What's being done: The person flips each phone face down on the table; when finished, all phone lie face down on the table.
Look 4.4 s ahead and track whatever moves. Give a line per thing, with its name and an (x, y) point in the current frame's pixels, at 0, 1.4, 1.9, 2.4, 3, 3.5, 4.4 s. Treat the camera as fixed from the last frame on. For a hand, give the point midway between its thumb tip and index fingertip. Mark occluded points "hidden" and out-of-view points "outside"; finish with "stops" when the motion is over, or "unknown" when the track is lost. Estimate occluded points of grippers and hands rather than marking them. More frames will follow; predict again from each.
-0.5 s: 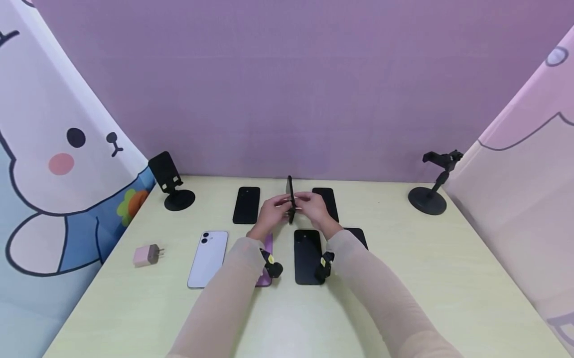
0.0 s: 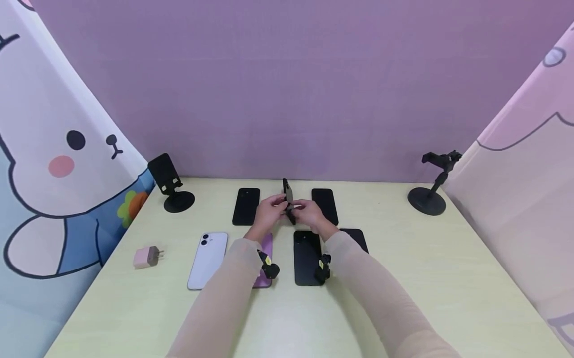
left hand: (285, 198) (277, 211) (277, 212) (309, 209) (318, 216) (317, 215) (328, 206)
right hand: (290, 206) (288, 214) (288, 213) (326, 207) (328, 215) (329, 211) (333, 200)

